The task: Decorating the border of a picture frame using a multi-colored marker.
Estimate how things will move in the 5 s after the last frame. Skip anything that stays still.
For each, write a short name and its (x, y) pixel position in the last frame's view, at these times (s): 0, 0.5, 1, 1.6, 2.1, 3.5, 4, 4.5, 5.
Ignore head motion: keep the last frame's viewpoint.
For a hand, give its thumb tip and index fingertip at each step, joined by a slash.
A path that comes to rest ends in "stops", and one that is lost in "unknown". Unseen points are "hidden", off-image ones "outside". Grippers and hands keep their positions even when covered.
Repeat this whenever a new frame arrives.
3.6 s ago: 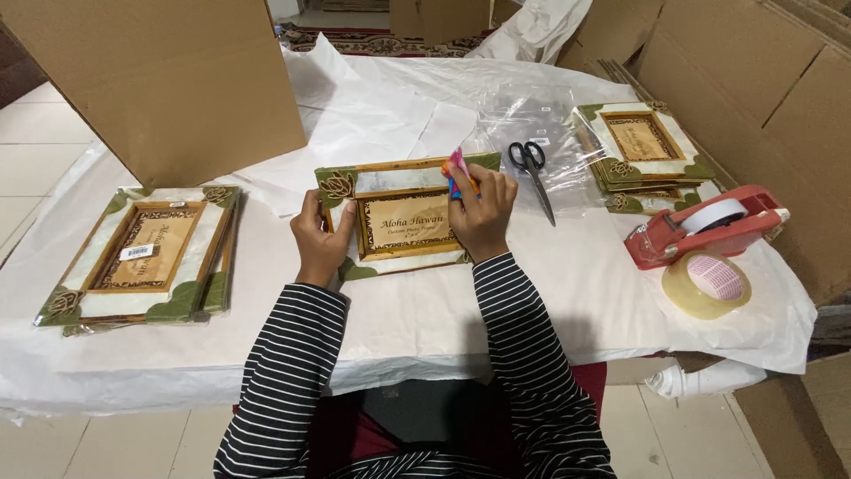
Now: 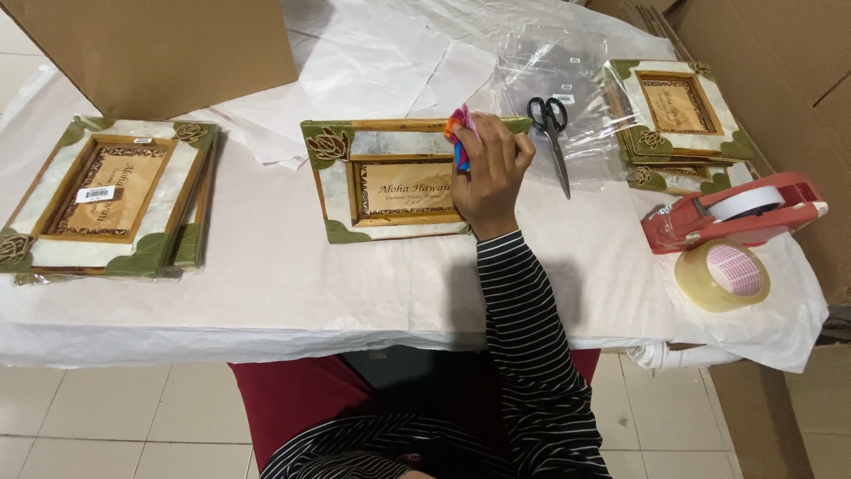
small multi-colored cloth: (459, 134) (457, 142) (457, 142) (457, 141) (457, 144) (451, 130) (411, 145) (434, 143) (441, 149)
right hand: (456, 143)/(453, 129) (451, 147)/(445, 139) (463, 153)/(448, 136) (469, 153)/(451, 138) (459, 151)/(447, 140) (465, 147)/(448, 100) (427, 157)/(405, 117) (449, 155)/(427, 119) (450, 151)/(432, 118)

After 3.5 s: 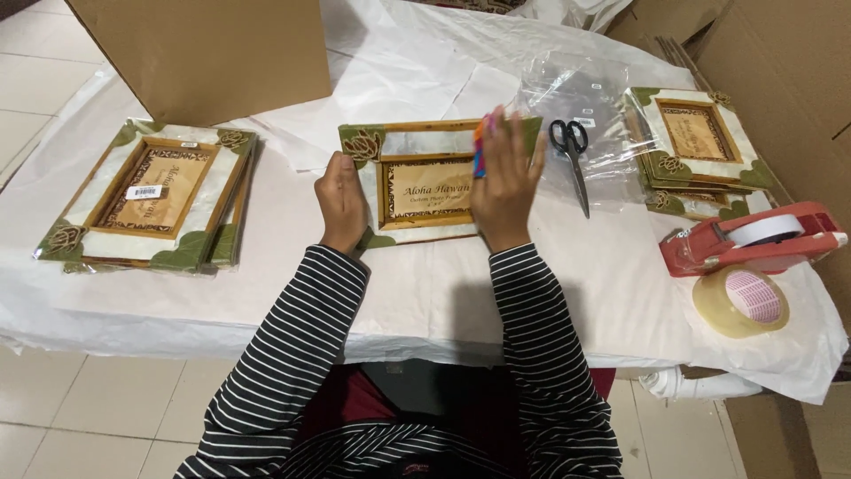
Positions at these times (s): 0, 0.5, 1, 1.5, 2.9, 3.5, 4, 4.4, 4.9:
green and white picture frame: (436, 182) (435, 184) (438, 185) (435, 183) (402, 168) (399, 157) (408, 164) (420, 170) (432, 178)
small multi-colored cloth: (481, 144) (443, 156) (465, 155) (471, 162) (369, 227) (469, 151) (527, 141) (495, 155) (526, 157)
left hand: (340, 159)/(359, 184) (339, 161)/(359, 185) (339, 163)/(360, 185) (339, 159)/(357, 182) (336, 144)/(334, 162) (321, 138)/(319, 160) (335, 143)/(334, 160) (352, 152)/(354, 165) (361, 159)/(360, 154)
right hand: (493, 161)/(481, 116) (456, 168)/(439, 131) (478, 168)/(461, 133) (479, 164)/(465, 132) (385, 235)/(353, 209) (483, 170)/(484, 121) (536, 150)/(535, 128) (492, 153)/(487, 146) (534, 151)/(518, 159)

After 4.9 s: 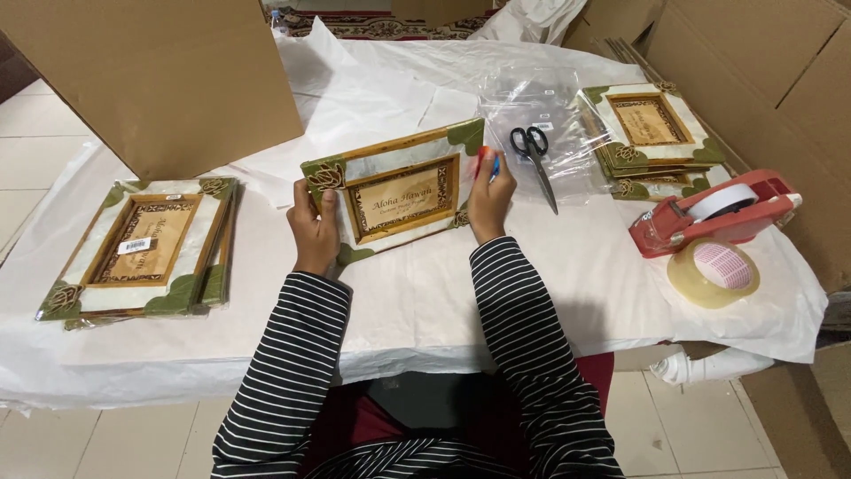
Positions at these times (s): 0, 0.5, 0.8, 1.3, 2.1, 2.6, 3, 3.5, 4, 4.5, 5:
small multi-colored cloth: (485, 162) (447, 181) (338, 194) (352, 184) (484, 119) (514, 123) (526, 128) (476, 122) (480, 137) (498, 138) (468, 149)
left hand: (328, 184)/(327, 180) (326, 189)/(330, 185) (324, 203)/(329, 184) (332, 198)/(327, 183) stops
right hand: (490, 155)/(479, 165) (443, 177)/(445, 171) (352, 215)/(341, 190) (366, 199)/(358, 178) (487, 149)/(496, 108) (490, 133)/(525, 105) (526, 132)/(536, 118) (474, 142)/(481, 104) (487, 132)/(484, 114) (513, 142)/(506, 131) (477, 147)/(473, 142)

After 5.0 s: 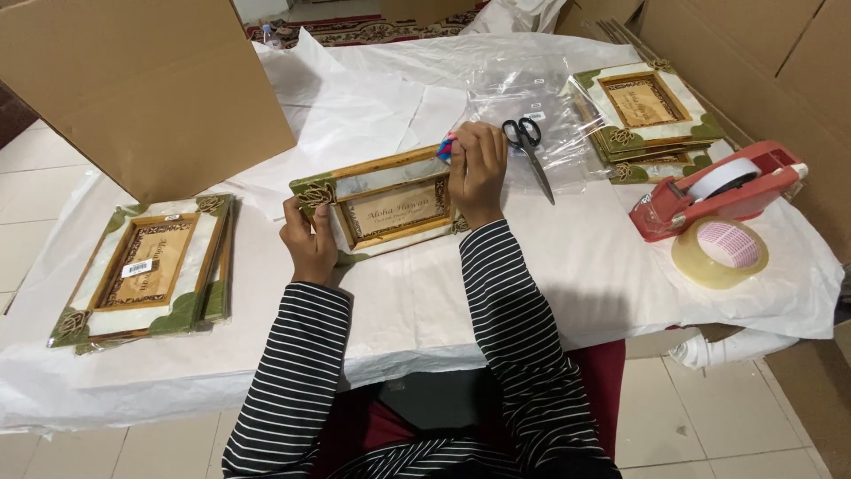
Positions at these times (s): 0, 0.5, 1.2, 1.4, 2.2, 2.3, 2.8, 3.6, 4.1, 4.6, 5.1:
small multi-colored cloth: (448, 146) (485, 131) (507, 136) (457, 157) (446, 157) (444, 158) (439, 163) (439, 157) (468, 142) (391, 153) (379, 159)
right hand: (456, 144)/(453, 139) (495, 127)/(484, 128) (506, 126)/(508, 123) (443, 145)/(456, 145) (431, 142)/(438, 145) (427, 143)/(437, 146) (418, 147)/(431, 149) (433, 155)/(435, 151) (456, 138)/(455, 126) (397, 172)/(380, 162) (386, 175)/(366, 165)

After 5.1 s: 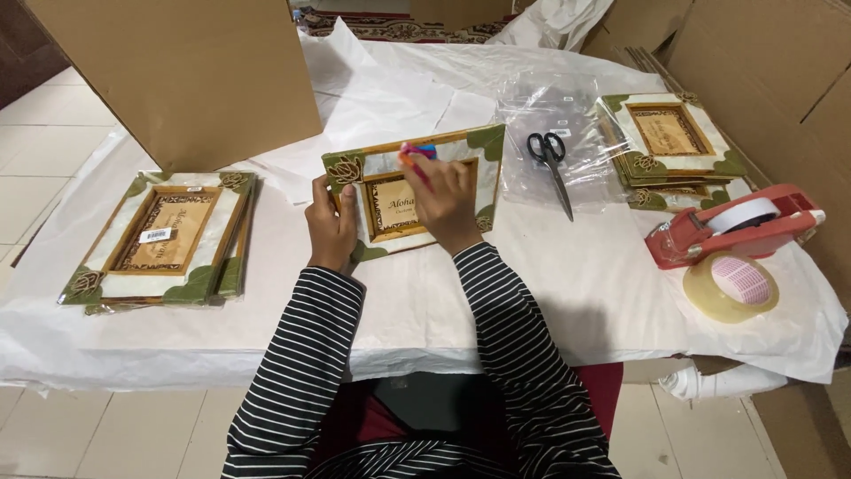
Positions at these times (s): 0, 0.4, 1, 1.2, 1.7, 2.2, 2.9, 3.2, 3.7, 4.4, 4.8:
small multi-colored cloth: (416, 157) (501, 141) (483, 194) (484, 194) (488, 196) (427, 176) (378, 204) (382, 226) (395, 202) (396, 218) (412, 190)
left hand: (350, 185)/(346, 175) (348, 183)/(345, 174) (350, 184)/(345, 175) (349, 184)/(343, 174) (350, 183)/(351, 180) (351, 178)/(357, 179) (348, 180)/(353, 187) (353, 180)/(355, 186) (361, 181)/(355, 183) stops
right hand: (420, 174)/(403, 161) (499, 148)/(491, 128) (501, 144)/(481, 161) (507, 144)/(490, 173) (523, 148)/(500, 163) (430, 181)/(429, 172) (384, 212)/(378, 214) (384, 226)/(381, 229) (405, 206)/(398, 209) (405, 225)/(399, 228) (419, 199)/(414, 201)

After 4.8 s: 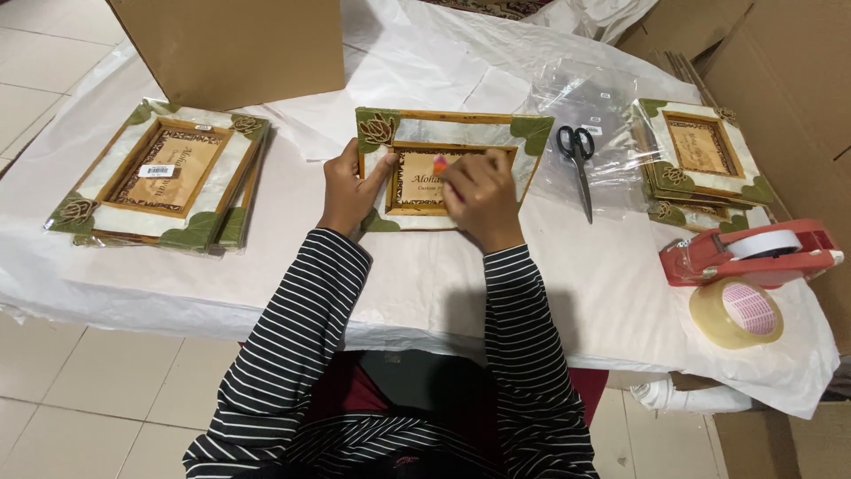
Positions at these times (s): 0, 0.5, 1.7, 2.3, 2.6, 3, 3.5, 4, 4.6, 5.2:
small multi-colored cloth: (441, 168) (435, 196) (445, 202) (456, 189) (459, 196) (490, 164) (479, 188) (457, 196) (411, 199) (421, 202)
right hand: (447, 178)/(442, 179) (435, 195)/(432, 197) (448, 205)/(441, 206) (460, 194)/(454, 194) (462, 197)/(454, 198) (491, 169)/(487, 167) (485, 200)/(484, 200) (463, 202)/(457, 202) (422, 206)/(411, 202) (431, 206)/(423, 204)

